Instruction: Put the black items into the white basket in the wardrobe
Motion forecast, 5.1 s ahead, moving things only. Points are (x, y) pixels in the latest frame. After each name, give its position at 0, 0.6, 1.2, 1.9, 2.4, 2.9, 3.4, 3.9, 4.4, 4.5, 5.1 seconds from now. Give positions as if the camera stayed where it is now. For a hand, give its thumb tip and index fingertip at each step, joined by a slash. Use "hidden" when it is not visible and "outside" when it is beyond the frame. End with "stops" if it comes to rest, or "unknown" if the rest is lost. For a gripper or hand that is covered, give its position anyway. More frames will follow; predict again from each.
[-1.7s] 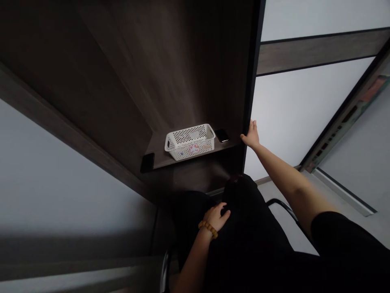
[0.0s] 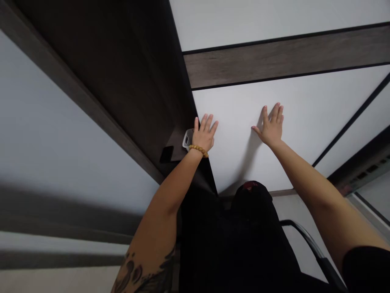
white sliding wardrobe door with wood stripe: (280, 98) (271, 99) (271, 98) (266, 96) (256, 90) (256, 90) (256, 90) (250, 91) (265, 95) (272, 96) (275, 96)
left hand: (213, 139)/(219, 121) (220, 136)/(213, 109) (222, 134)/(204, 109) (214, 134)/(202, 109) (250, 183)/(233, 163) (256, 200)/(245, 182) (244, 178)/(241, 171) (252, 166)/(249, 154) (230, 129)/(212, 115) (233, 131)/(215, 116) (195, 124)/(175, 121)
right hand: (251, 127)/(265, 107) (287, 121)/(304, 100) (295, 124)/(310, 103) (288, 126)/(298, 106) (282, 176)/(283, 154) (279, 190)/(272, 176) (283, 163)/(278, 153) (264, 127)/(264, 109) (268, 128)/(271, 110) (265, 129)/(270, 109) (255, 128)/(259, 110)

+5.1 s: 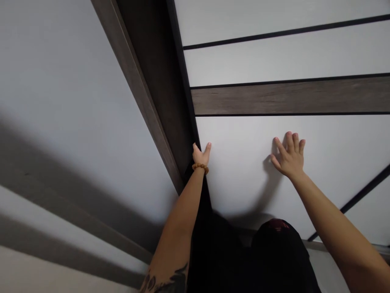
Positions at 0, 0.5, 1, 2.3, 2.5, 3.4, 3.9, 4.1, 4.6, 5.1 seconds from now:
white sliding wardrobe door with wood stripe: (292, 126) (279, 131) (284, 129) (312, 147) (322, 149) (320, 157) stops
white perforated plastic basket: hidden (200, 155) (200, 155) (200, 155) (200, 155) (200, 155) (200, 155) (200, 155) (207, 145) (212, 139)
black folded umbrella: hidden hidden hidden (210, 242) (213, 241) (216, 204) (223, 148) (225, 153) (222, 132) (222, 132)
left hand: (209, 143)/(193, 138) (218, 146)/(211, 141) (217, 198)/(220, 185) (203, 256)/(218, 232) (205, 253)/(219, 231) (204, 205)/(212, 192) (219, 151)/(222, 141) (219, 155)/(221, 146) (211, 156)/(207, 145) (215, 145)/(211, 138)
right hand: (270, 156)/(275, 138) (223, 165)/(223, 146) (225, 160)/(234, 143) (258, 160)/(268, 146) (264, 160)/(277, 148) (263, 178)/(276, 174) (227, 199)/(228, 195) (228, 187)/(226, 181) (217, 156)/(227, 144) (220, 145)/(229, 136)

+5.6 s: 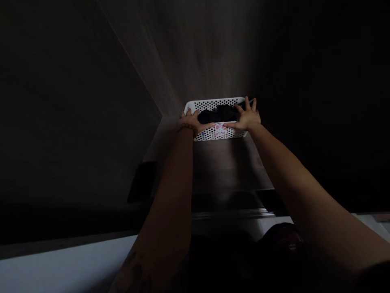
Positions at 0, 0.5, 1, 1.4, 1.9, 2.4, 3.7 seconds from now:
left hand: (214, 124)/(197, 110) (213, 118)/(198, 106) (213, 124)/(199, 105) (228, 169)/(218, 155) (230, 172)/(219, 157) (233, 203)/(217, 182) outside
right hand: (224, 124)/(236, 105) (222, 119)/(233, 100) (222, 117)/(234, 101) (226, 108)/(238, 91) (275, 170)/(288, 156) (363, 238)/outside unknown

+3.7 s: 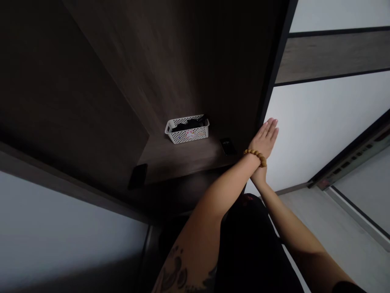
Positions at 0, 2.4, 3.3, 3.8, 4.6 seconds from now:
white sliding wardrobe door with wood stripe: (323, 106) (267, 112) (289, 109) (282, 106) (282, 106)
left hand: (270, 143)/(280, 130) (216, 148)/(200, 130) (213, 154)/(188, 136) (244, 150)/(236, 164) (273, 179)/(255, 180)

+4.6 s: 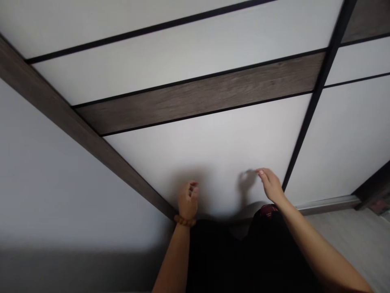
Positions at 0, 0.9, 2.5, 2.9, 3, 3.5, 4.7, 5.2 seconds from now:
white sliding wardrobe door with wood stripe: (210, 126) (219, 123) (217, 132) (215, 133) (219, 128) (235, 128) (289, 106) (286, 120)
left hand: (195, 184)/(196, 185) (187, 167)/(167, 153) (167, 162)/(166, 162) unknown
right hand: (260, 169)/(255, 175) (227, 162)/(221, 143) (200, 180)/(195, 163) (173, 180)/(170, 162) (175, 177)/(175, 160) (186, 173)/(185, 156) (210, 158)/(217, 146) (214, 161)/(225, 150)

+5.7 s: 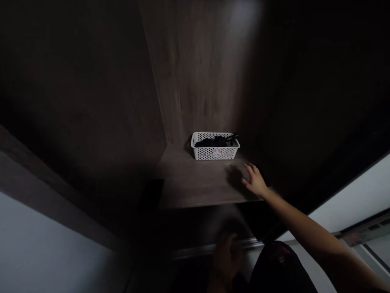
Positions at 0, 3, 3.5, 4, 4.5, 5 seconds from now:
white sliding wardrobe door with wood stripe: (353, 199) (353, 199) (353, 199) (353, 199) outside outside
white perforated plastic basket: (215, 146) (230, 185) (232, 183) (234, 182) stops
black folded umbrella: (216, 142) (229, 175) hidden hidden hidden hidden
left hand: (240, 246)/(238, 233) (214, 198)/(205, 196) (216, 198)/(207, 195) (221, 199)/(211, 191) outside/(269, 265) (294, 292)/(287, 258)

